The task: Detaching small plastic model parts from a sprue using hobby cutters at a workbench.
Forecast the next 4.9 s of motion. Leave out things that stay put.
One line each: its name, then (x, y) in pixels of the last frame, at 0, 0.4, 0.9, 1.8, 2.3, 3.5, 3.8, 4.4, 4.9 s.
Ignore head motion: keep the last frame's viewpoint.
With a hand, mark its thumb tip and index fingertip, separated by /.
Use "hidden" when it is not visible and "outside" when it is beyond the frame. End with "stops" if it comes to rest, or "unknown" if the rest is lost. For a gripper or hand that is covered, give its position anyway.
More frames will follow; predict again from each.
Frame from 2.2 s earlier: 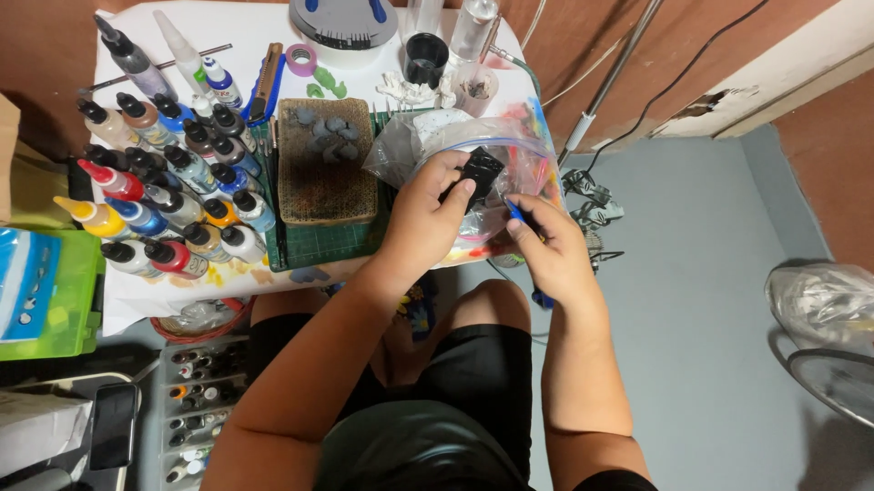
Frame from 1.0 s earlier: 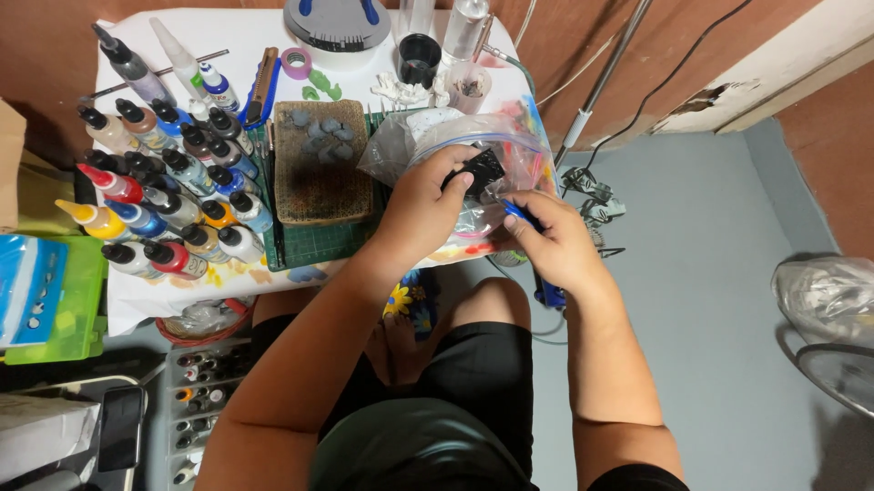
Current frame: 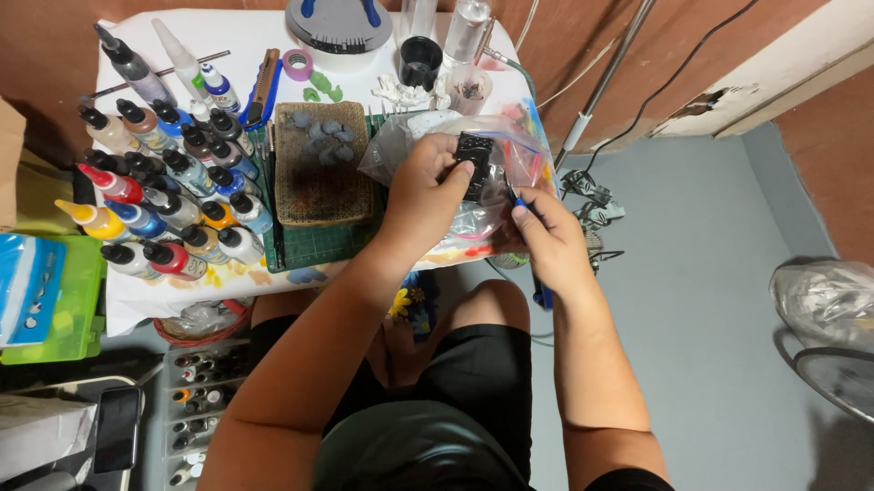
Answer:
blue-handled hobby cutters: (519, 203) (503, 211) (504, 213) (504, 209) (503, 209) (505, 209) (503, 211) (516, 205) (514, 201)
left hand: (470, 163)/(457, 144) (465, 166)/(454, 156) (460, 161)/(451, 155) (462, 163)/(450, 158) (460, 167)/(448, 160) (467, 174)/(453, 163) (469, 175)/(456, 166) (466, 173)/(450, 166) (467, 167)/(458, 151)
right hand: (512, 215)/(502, 201) (504, 217)/(500, 197) (504, 220)/(499, 200) (498, 214)/(498, 193) (499, 215)/(497, 200) (499, 216)/(497, 200) (502, 217)/(496, 204) (506, 210)/(510, 187) (505, 199)/(527, 167)

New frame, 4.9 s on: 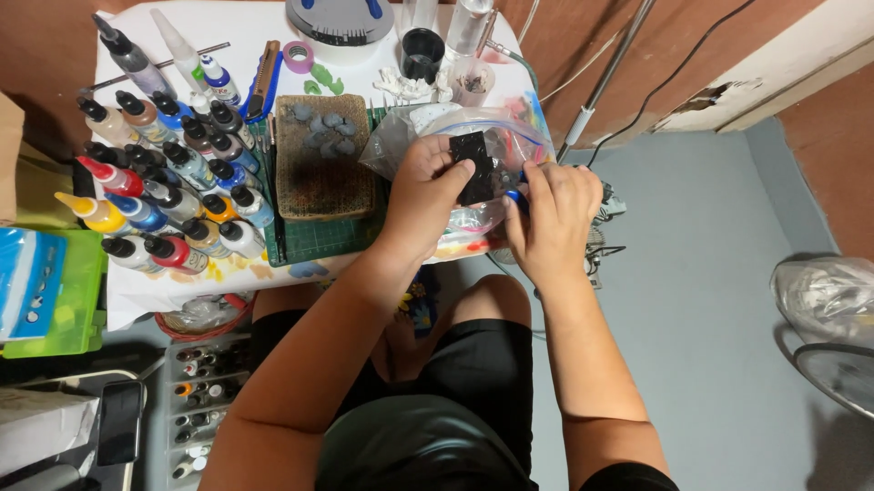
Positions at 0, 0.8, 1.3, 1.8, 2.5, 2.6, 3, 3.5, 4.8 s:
black plastic model part: (472, 165) (474, 174) (478, 174) (477, 169) (461, 163) (462, 162) (465, 163) (455, 158) (474, 173)
blue-handled hobby cutters: (515, 196) (516, 195) (520, 204) (502, 224) (513, 195) (513, 194) (509, 194) (539, 186) (517, 189)
left hand: (468, 162)/(459, 146) (472, 173)/(455, 153) (470, 173)/(459, 151) (464, 168)/(456, 148) (451, 162)/(438, 151) (452, 162)/(440, 152) (454, 164)/(441, 136) (440, 158)/(433, 126) (468, 167)/(460, 140)
right hand: (506, 194)/(529, 162) (526, 197)/(526, 176) (516, 208)/(522, 179) (500, 216)/(491, 199) (502, 203)/(504, 183) (503, 201)/(504, 181) (493, 212)/(491, 196) (545, 189)/(531, 179) (511, 190)/(526, 164)

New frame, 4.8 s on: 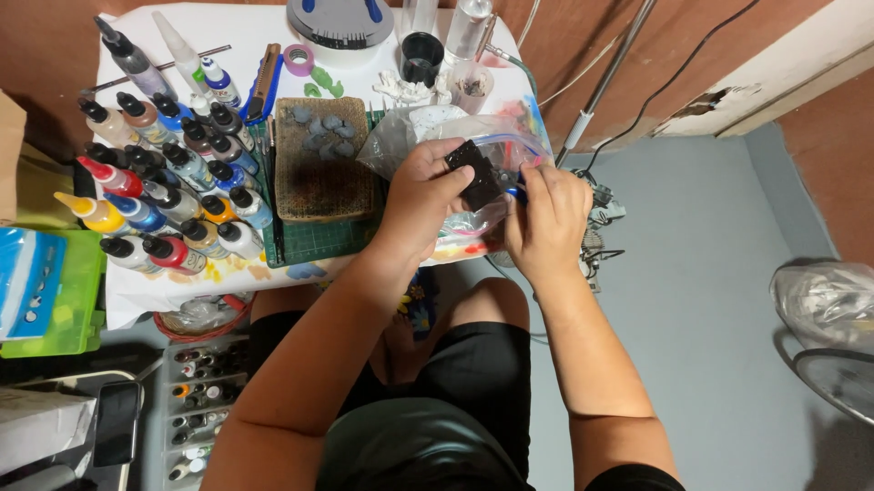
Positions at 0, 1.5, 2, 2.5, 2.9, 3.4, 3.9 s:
blue-handled hobby cutters: (516, 191) (520, 195) (525, 208) (517, 213) (514, 209) (513, 209) (508, 214)
left hand: (468, 169)/(460, 142) (476, 178)/(475, 137) (475, 175)/(470, 139) (484, 180)/(476, 155) (485, 186)/(487, 169) (483, 178)/(475, 165) (473, 176)/(453, 152)
right hand: (511, 192)/(526, 166) (523, 198)/(528, 172) (513, 212)/(523, 181) (503, 216)/(519, 190) (507, 217)/(521, 192) (500, 213)/(510, 193) (509, 213)/(502, 200)

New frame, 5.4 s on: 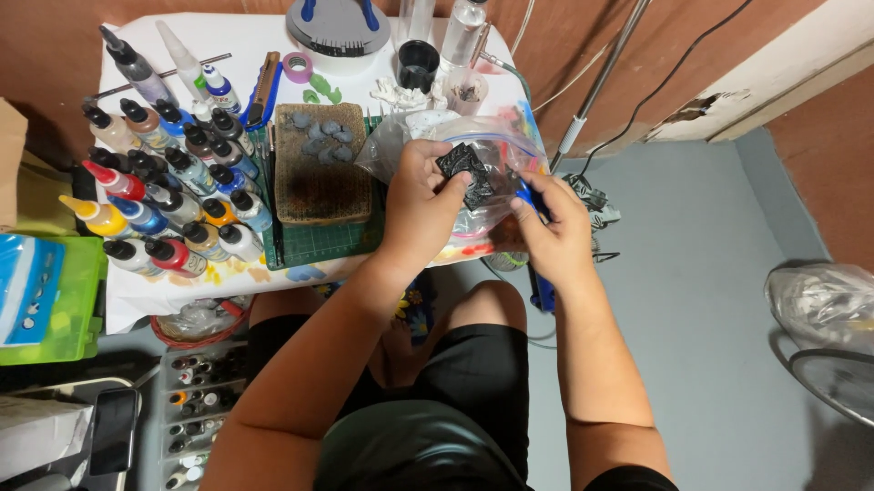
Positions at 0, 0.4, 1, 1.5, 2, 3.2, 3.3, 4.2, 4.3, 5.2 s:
left hand: (459, 178)/(444, 152) (466, 177)/(453, 147) (467, 178)/(455, 148) (465, 179)/(454, 150) (467, 179)/(456, 151) (462, 181)/(459, 154) (464, 182)/(460, 154) (469, 180)/(462, 154) stops
right hand: (516, 197)/(520, 176) (513, 198)/(523, 168) (514, 197)/(521, 170) (512, 198)/(523, 167) (518, 193)/(523, 170) (522, 198)/(519, 180) (523, 199)/(519, 179) (519, 217)/(521, 191) (525, 213)/(524, 189) (517, 214)/(520, 186)

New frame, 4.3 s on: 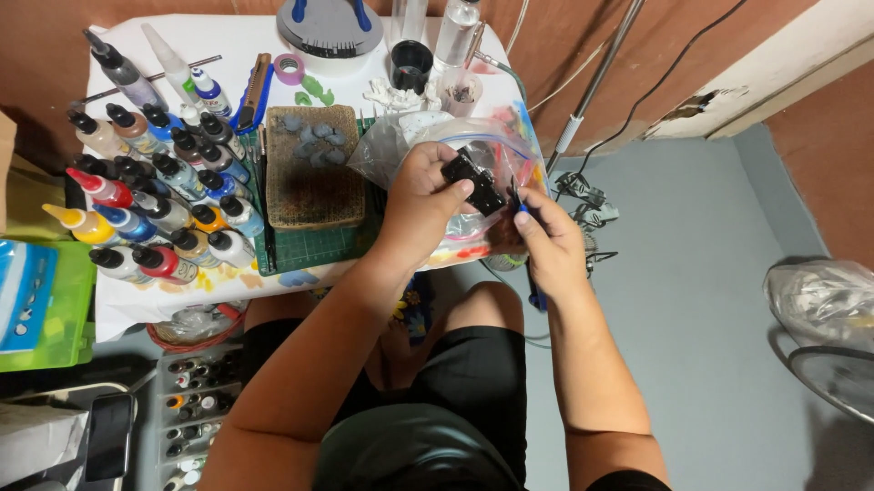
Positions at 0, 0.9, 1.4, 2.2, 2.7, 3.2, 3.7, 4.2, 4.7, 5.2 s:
blue-handled hobby cutters: (523, 207) (526, 214) (520, 214) (524, 215) (524, 218) (511, 223) (520, 214) (519, 216) (521, 205) (516, 193)
left hand: (467, 181)/(456, 158) (457, 181)/(462, 156) (456, 181)/(466, 155) (460, 187)/(458, 151) (456, 184)/(462, 152) (451, 186)/(460, 154) (455, 182)/(459, 147) (456, 179)/(463, 141) (461, 182)/(462, 142) (454, 177)/(450, 147)
right hand: (522, 215)/(521, 191) (513, 216)/(516, 188) (518, 217)/(502, 206) (512, 216)/(514, 186) (519, 225)/(523, 197) (510, 225)/(498, 210) (508, 223)/(509, 195) (510, 221)/(509, 196) (511, 211)/(510, 189) (511, 197)/(509, 172)

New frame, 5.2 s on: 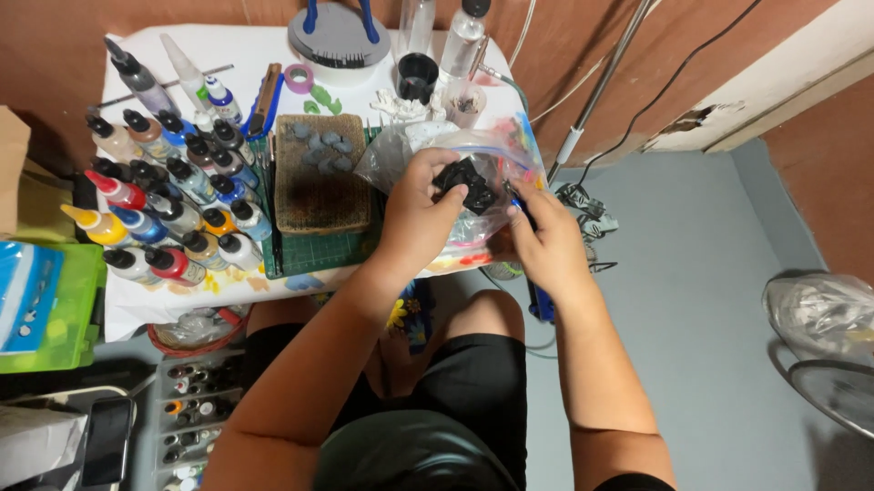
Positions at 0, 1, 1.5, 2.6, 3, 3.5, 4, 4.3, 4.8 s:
black plastic model part: (466, 184) (462, 182) (476, 193) (490, 200) (492, 202) (496, 205) (496, 226) (490, 226) (445, 203)
blue-handled hobby cutters: (518, 202) (503, 202) (534, 202) (544, 212) (543, 214) (546, 219) (549, 230) (544, 234) (517, 218)
left hand: (457, 186)/(454, 157) (437, 182)/(446, 163) (458, 207)/(466, 170) (455, 206)/(478, 174) (464, 227)/(474, 178) (465, 221)/(485, 184) (456, 223)/(481, 206) (471, 230)/(481, 200) (447, 205)/(448, 191)
right hand: (513, 206)/(511, 182) (502, 210)/(496, 171) (504, 202)/(520, 185) (509, 204)/(533, 192) (514, 206)/(535, 193) (517, 209)/(542, 197) (516, 229)/(537, 209) (510, 229)/(538, 212) (506, 219)/(523, 172)

